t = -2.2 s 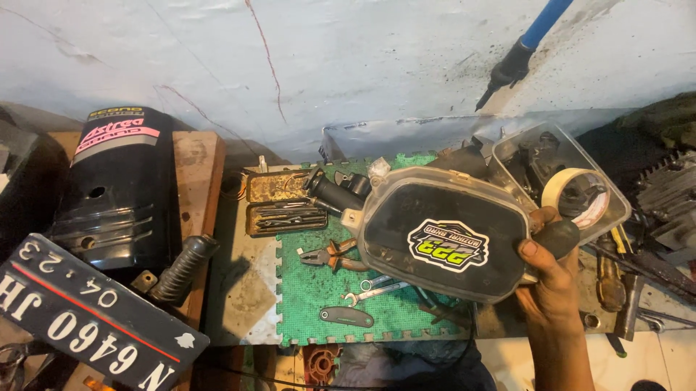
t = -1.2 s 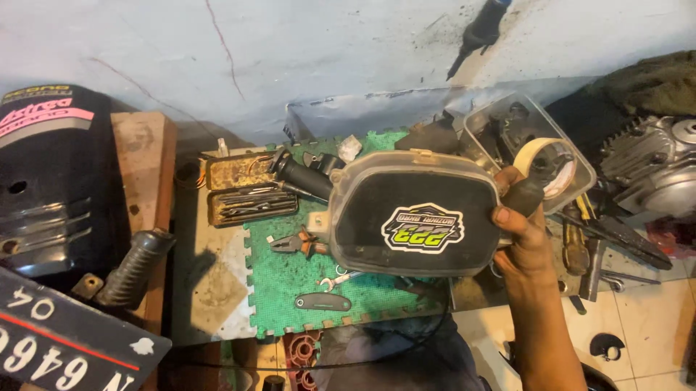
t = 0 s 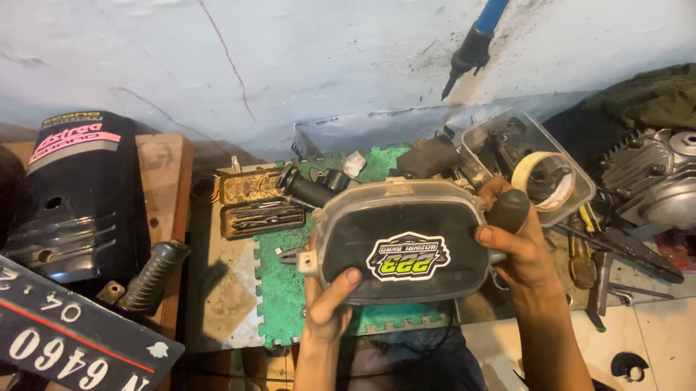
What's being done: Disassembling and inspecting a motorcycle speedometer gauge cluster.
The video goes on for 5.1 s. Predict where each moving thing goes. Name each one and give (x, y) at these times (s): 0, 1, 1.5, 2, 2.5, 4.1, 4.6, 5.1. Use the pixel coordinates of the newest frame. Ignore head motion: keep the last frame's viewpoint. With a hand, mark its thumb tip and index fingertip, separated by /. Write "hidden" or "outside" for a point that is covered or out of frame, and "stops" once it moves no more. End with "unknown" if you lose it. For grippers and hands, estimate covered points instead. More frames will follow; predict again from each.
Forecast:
black speedometer cluster with sticker: (400, 243) (385, 275) (382, 292) (371, 247) (360, 239) stops
long black-handled screwdriver: (507, 215) (475, 248) (484, 244) hidden hidden hidden hidden (524, 274)
left hand: (357, 275)/(336, 212) (344, 275)/(354, 214) (322, 294)/(338, 220) (346, 263)/(321, 200) (367, 252)/(331, 195) (378, 254)/(344, 192) (373, 254)/(349, 195) (370, 250)/(343, 194)
right hand: (485, 233)/(488, 199) (424, 272)/(442, 225) (443, 249)/(448, 242) unknown

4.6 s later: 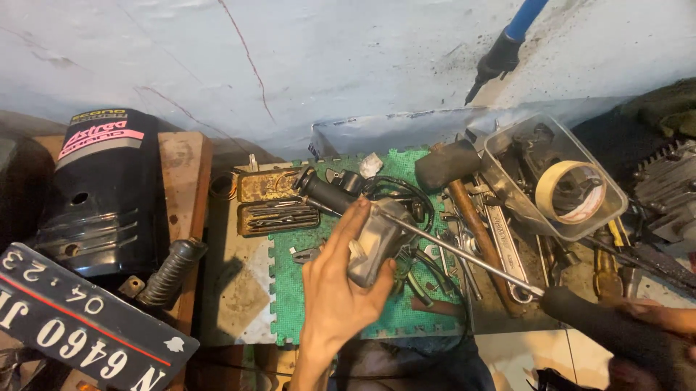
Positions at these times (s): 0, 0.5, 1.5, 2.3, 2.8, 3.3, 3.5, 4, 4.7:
black speedometer cluster with sticker: (376, 242) (372, 243) (375, 245) (373, 229) (360, 229) stops
long black-handled screwdriver: hidden (542, 286) (530, 259) (493, 196) (435, 234) (459, 216) (451, 202) stops
left hand: (385, 263)/(362, 202) (382, 259)/(356, 201) (375, 248)/(346, 197) (365, 207)/(352, 159) (357, 187)/(354, 167) (354, 184)/(347, 166) (355, 186)/(345, 170) (356, 188)/(343, 167) (360, 187)/(344, 165)

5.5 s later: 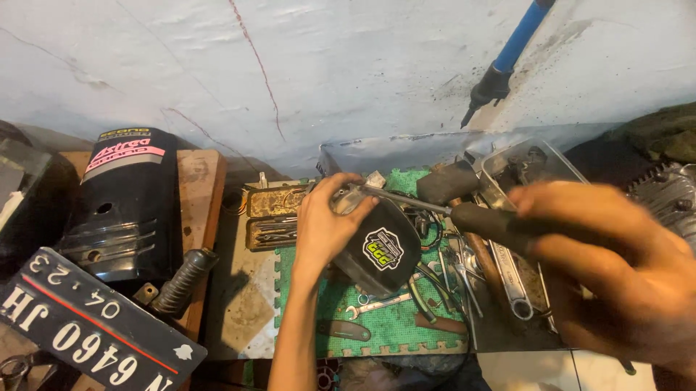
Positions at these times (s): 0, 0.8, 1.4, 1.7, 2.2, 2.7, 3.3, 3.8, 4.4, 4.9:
long black-handled screwdriver: (463, 216) (462, 202) (458, 168) (430, 153) (440, 138) (438, 131) (434, 118) (429, 117) (432, 122) (434, 126)
left hand: (374, 201)/(358, 179) (366, 193)/(350, 179) (365, 189)/(353, 177) (352, 188)/(339, 178) (367, 195)/(340, 180) (365, 191)/(340, 177) (367, 192)/(340, 180) (366, 191)/(336, 181) (369, 191)/(338, 179) (368, 194)/(343, 179)
right hand: (540, 260)/(538, 233) (502, 221)/(575, 179) (446, 182)/(564, 111) (450, 149)/(509, 90) (480, 128)/(526, 76) (465, 124)/(516, 46) (451, 103)/(522, 38) (414, 127)/(532, 28) (391, 150)/(420, 99) (385, 154)/(411, 106)

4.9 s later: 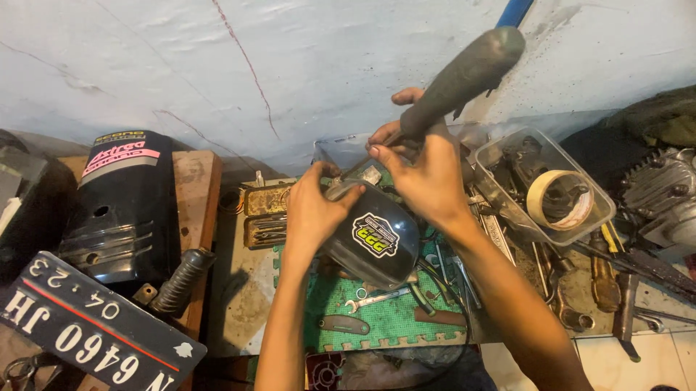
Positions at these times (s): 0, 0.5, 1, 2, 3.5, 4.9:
black speedometer cluster with sticker: (370, 232) (369, 235) (367, 238) (360, 245) (353, 244) (348, 243)
long black-handled screwdriver: (421, 117) (429, 128) (426, 150) (308, 164) (359, 128) (496, 208)
left hand: (360, 188)/(335, 175) (342, 184)/(337, 175) (328, 193)/(333, 184) (312, 204)/(314, 193) (307, 201)/(304, 194) (380, 273)/(366, 245)
right hand: (373, 148)/(398, 98) (366, 160)/(379, 138) (372, 178)/(376, 153) (327, 193)/(313, 170) (330, 177)/(325, 154) (438, 229)/(444, 218)

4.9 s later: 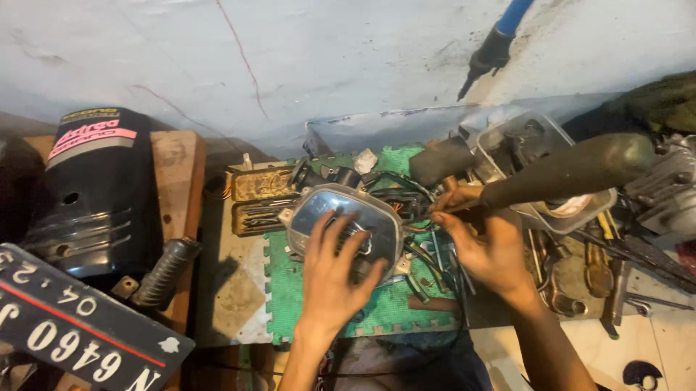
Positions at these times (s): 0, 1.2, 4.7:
long black-handled screwdriver: (500, 194) (438, 239) (414, 264)
left hand: (377, 262)/(363, 234) (393, 230)/(400, 218) (344, 318)/(336, 301)
right hand: (439, 216)/(445, 205) (430, 259)/(413, 237) (420, 261)/(409, 240)

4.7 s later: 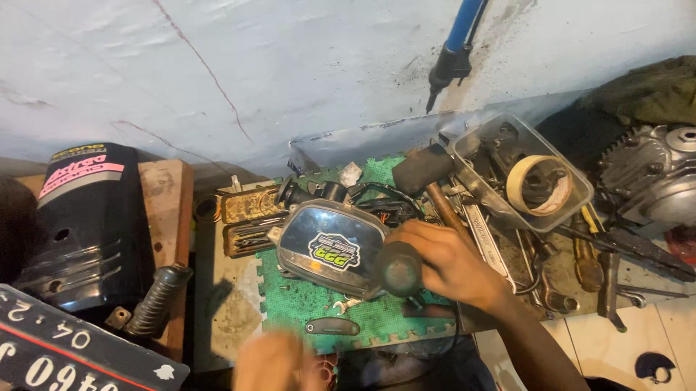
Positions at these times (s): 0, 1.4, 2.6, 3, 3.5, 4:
black speedometer cluster with sticker: (332, 245) (321, 238) (317, 236) (318, 236) (322, 238) (324, 240)
long black-handled screwdriver: (396, 269) (400, 271) (395, 269) (407, 295) (421, 295) (411, 309)
left hand: (332, 328)/(322, 311) (393, 266)/(397, 226) (377, 263)/(370, 224) (373, 262)/(378, 235) (395, 263)/(395, 231) (389, 256)/(391, 240)
right hand: (402, 266)/(389, 246) (390, 310)/(404, 267) (443, 275)/(377, 263) (416, 282)/(391, 329) (433, 267)/(401, 312) (434, 342)/(402, 290)

